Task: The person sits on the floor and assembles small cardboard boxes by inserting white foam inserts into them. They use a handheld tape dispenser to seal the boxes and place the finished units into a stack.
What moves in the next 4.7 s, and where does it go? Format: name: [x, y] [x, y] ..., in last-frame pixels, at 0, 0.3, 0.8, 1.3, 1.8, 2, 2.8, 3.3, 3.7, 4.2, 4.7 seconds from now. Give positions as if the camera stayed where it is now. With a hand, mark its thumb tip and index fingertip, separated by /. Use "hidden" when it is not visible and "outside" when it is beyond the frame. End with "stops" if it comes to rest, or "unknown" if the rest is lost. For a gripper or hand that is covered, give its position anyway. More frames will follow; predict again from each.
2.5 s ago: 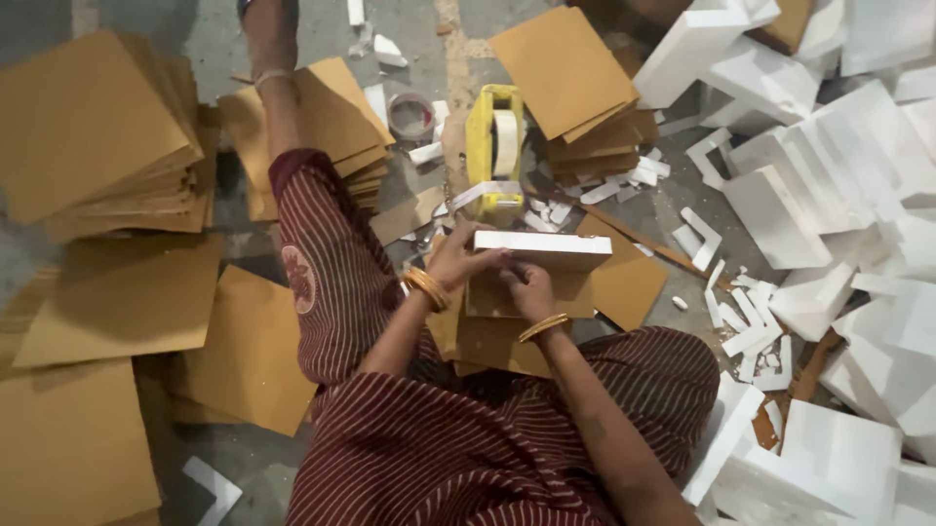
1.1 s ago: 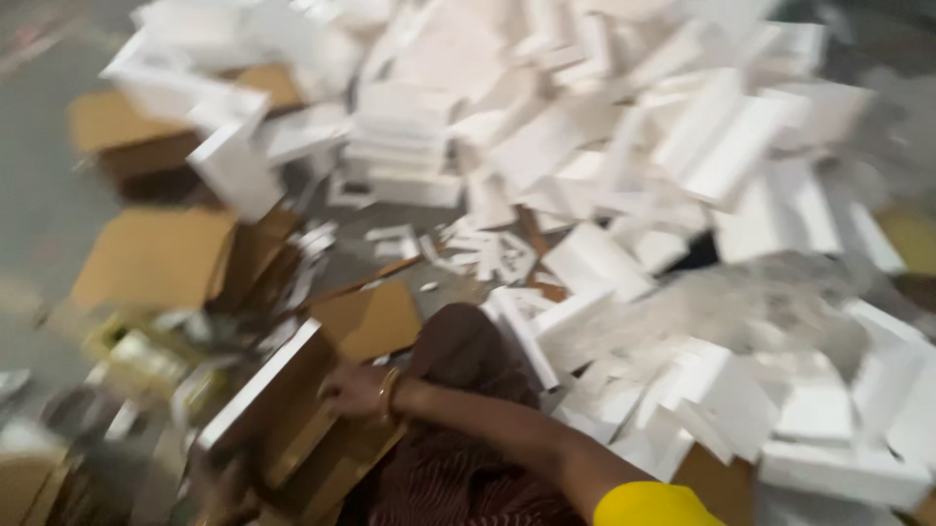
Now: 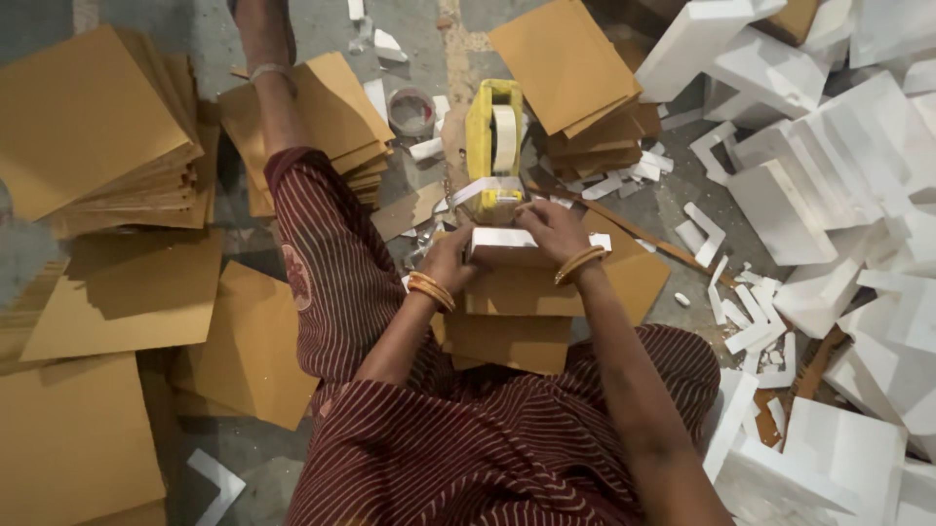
white foam corner piece covered with cardboard: [532, 266] [528, 265] [533, 273] [532, 280] [536, 275] [536, 280] [531, 254] [496, 266] [486, 250] stops
left hand: [480, 264]/[480, 230] [472, 264]/[476, 233] [484, 271]/[483, 236] [485, 271]/[483, 240] [473, 267]/[481, 238] [487, 268]/[481, 243] [512, 271]/[487, 227] [477, 259]/[489, 229] [484, 234]/[493, 205] [483, 230]/[487, 213] [482, 233]/[492, 216]
right hand: [521, 214]/[522, 215] [502, 213]/[506, 222] [498, 211]/[498, 222] [502, 239]/[502, 235] [516, 220]/[527, 206] [494, 264]/[498, 239] [549, 264]/[557, 234] [575, 276]/[566, 258] [564, 190]/[551, 188] [528, 246]/[526, 245] [535, 257]/[545, 245]

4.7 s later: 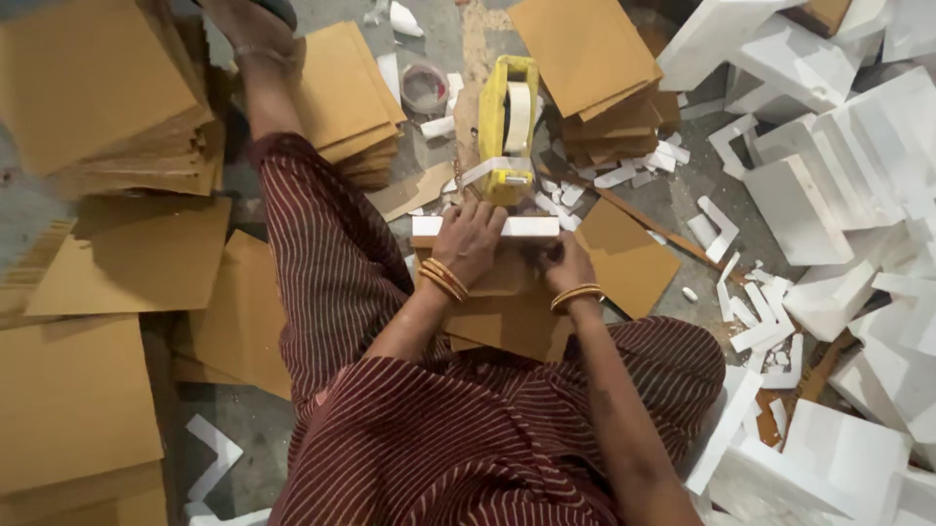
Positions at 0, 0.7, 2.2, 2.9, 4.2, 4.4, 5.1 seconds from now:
white foam corner piece covered with cardboard: [490, 251] [490, 249] [535, 247] [555, 250] [548, 257] [553, 255] [543, 260]
left hand: [488, 231]/[499, 214] [494, 231]/[501, 210] [476, 238]/[484, 211] [501, 242]/[503, 211] [493, 251]/[490, 219] [494, 250]/[493, 217] [489, 260]/[489, 209]
right hand: [542, 256]/[553, 244] [520, 210]/[516, 208] [534, 180]/[533, 183] [512, 260]/[514, 258] [542, 218]/[559, 207] [541, 253]/[543, 218] [563, 256]/[556, 220]

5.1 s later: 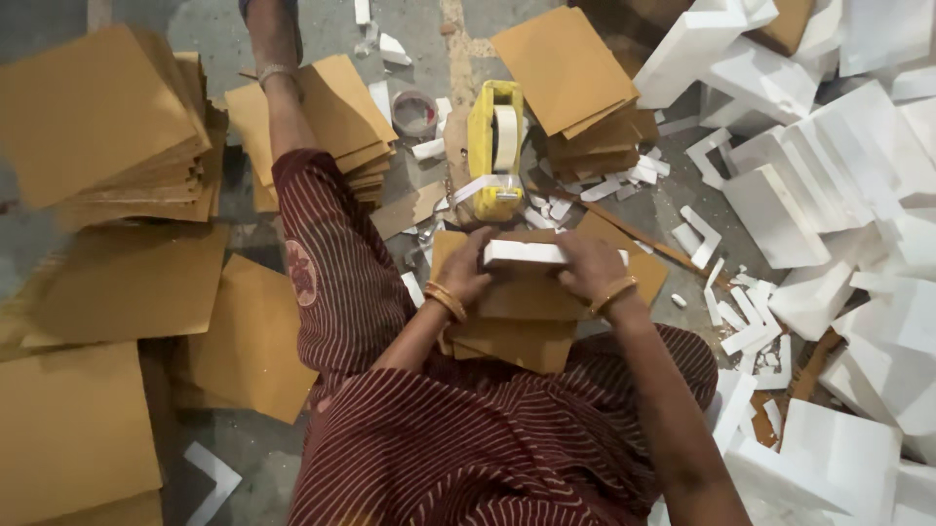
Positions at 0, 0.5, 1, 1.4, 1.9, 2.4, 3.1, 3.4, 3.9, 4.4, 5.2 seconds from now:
white foam corner piece covered with cardboard: [544, 273] [276, 278] hidden hidden hidden hidden hidden hidden hidden hidden hidden
white foam corner piece: [730, 412] [730, 412] [730, 412] [730, 412] [751, 441] [803, 331] [497, 308] [498, 299] [515, 267] [517, 272] [511, 264]
small brown cardboard sheet: [635, 266] [635, 266] [635, 266] [635, 266] [635, 266] [635, 266] [635, 266] [635, 266] [635, 266] [616, 275] [600, 240]
brown cardboard sheet: hidden [545, 309] [516, 292] [502, 286] [511, 294] [501, 283] [503, 254] [504, 245] [516, 227] [517, 230] [514, 221]
thin stack of brown cardboard sheets: [509, 330] [509, 330] [513, 309] [511, 295] [539, 298] [532, 276] stops
left hand: [491, 274]/[491, 225] [489, 268]/[481, 245] [466, 269]/[450, 243] [467, 270]/[441, 232] [481, 276]/[469, 221] [476, 271]/[469, 217] [501, 271]/[494, 263] [488, 297]/[489, 274] [483, 262]/[486, 239] [482, 268]/[487, 239] [482, 265]/[478, 232]
right hand: [563, 270]/[555, 235] [514, 294]/[528, 266] [584, 293]/[611, 275] [525, 283]/[567, 254] [723, 422]/[787, 399] [814, 383]/[865, 365] [506, 297]/[502, 269] [508, 294]/[514, 265] [512, 267]/[526, 223] [623, 283]/[647, 249] [610, 274]/[605, 263]

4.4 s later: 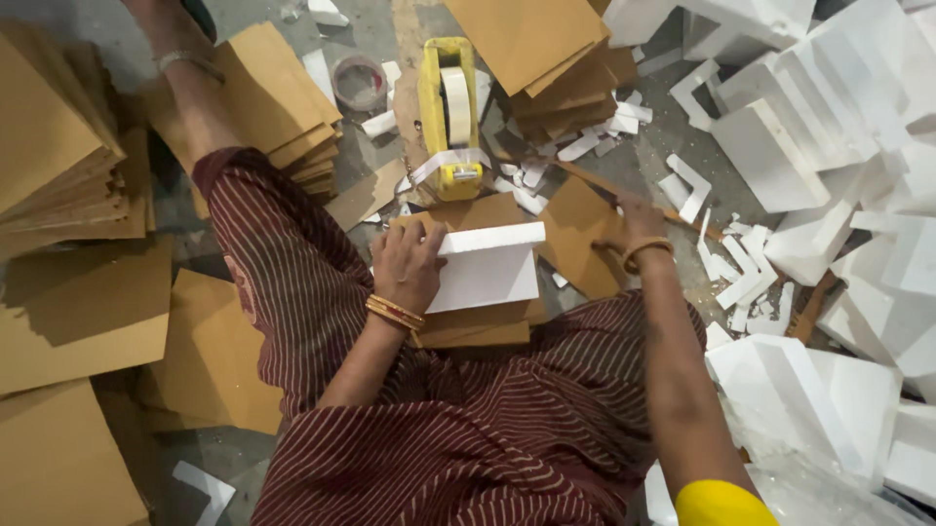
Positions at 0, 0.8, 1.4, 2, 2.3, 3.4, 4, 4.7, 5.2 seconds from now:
white foam corner piece: [471, 266] [464, 258] [474, 238] [461, 240] [470, 244] [427, 240] stops
small brown cardboard sheet: [588, 238] [568, 202] [476, 277] [468, 267] [476, 273] [450, 268] stops
left hand: [441, 259]/[441, 228] [440, 256]/[429, 222] [427, 228]/[442, 210] [429, 250]/[433, 227] [436, 257]/[442, 229] [444, 246]/[429, 221] [433, 236]/[431, 217] stops
right hand: [596, 244]/[617, 205] [583, 236]/[576, 225] [493, 296]/[479, 265] [515, 266]/[511, 226] [502, 251]/[538, 182] [503, 142]/[489, 150] [486, 242]/[482, 240] [504, 227]/[510, 227] [475, 182]/[471, 194]

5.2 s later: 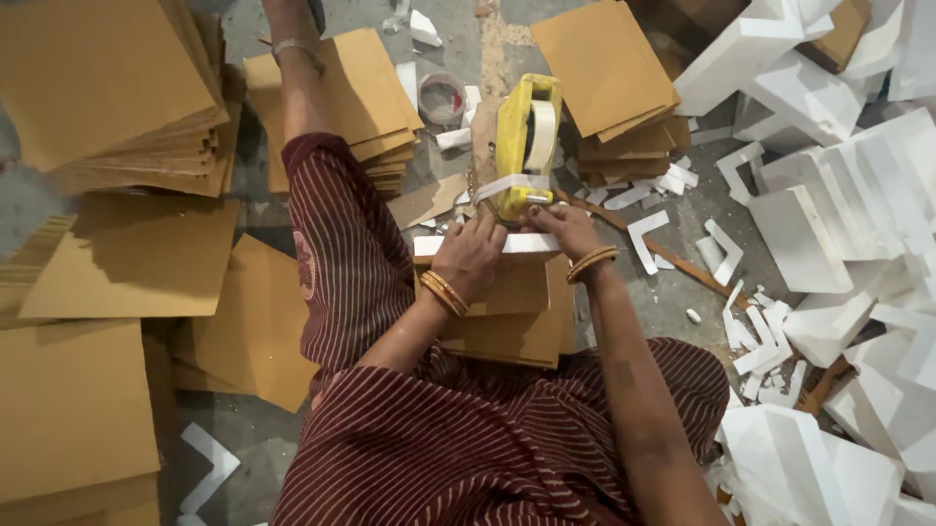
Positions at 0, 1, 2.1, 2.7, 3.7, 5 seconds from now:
white foam corner piece: [488, 253] [524, 266] [562, 267] [557, 264] [538, 262] [544, 271]
small brown cardboard sheet: [494, 285] [513, 298] [549, 300] [538, 293] [535, 293] [531, 301]
left hand: [490, 253]/[494, 240] [471, 255]/[492, 236] [505, 262]/[517, 223] [507, 260]/[510, 239] [490, 266]/[493, 241] [504, 271]/[508, 232]
right hand: [535, 211]/[527, 222] [564, 290]/[564, 259] [522, 279]/[518, 275] [543, 266]/[540, 270] [530, 242]/[540, 236] [561, 288]/[554, 252]

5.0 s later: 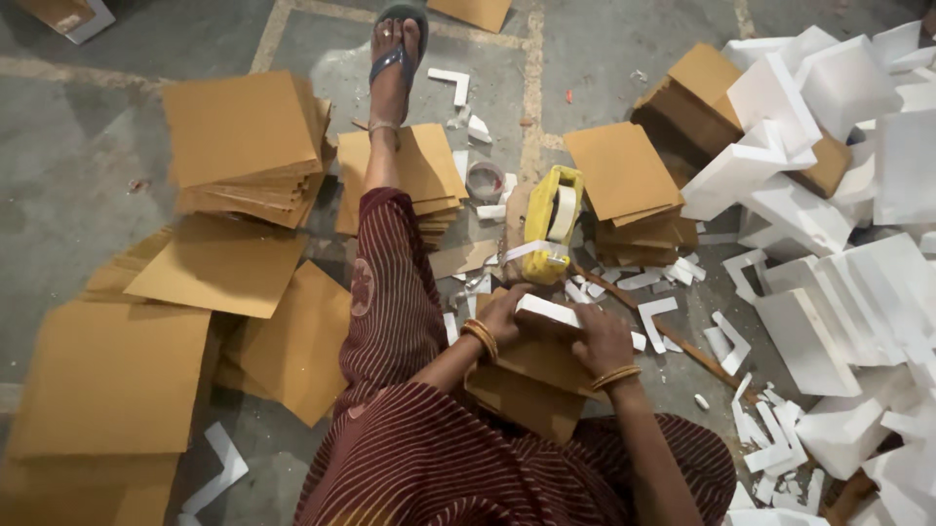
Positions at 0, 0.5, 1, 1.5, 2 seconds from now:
white foam corner piece: [563, 324] [581, 296] [546, 307] [521, 307] [524, 303]
small brown cardboard sheet: [548, 351] [580, 321] [563, 332] [527, 332] [526, 329]
left hand: [525, 321]/[533, 285] [555, 314]/[538, 279] [556, 311]/[556, 279] [533, 297]/[548, 274] [530, 305]/[539, 275]
right hand: [577, 341]/[574, 306] [600, 342]/[615, 335] [577, 382]/[599, 369] [573, 362]/[582, 336] [565, 244]/[559, 249]

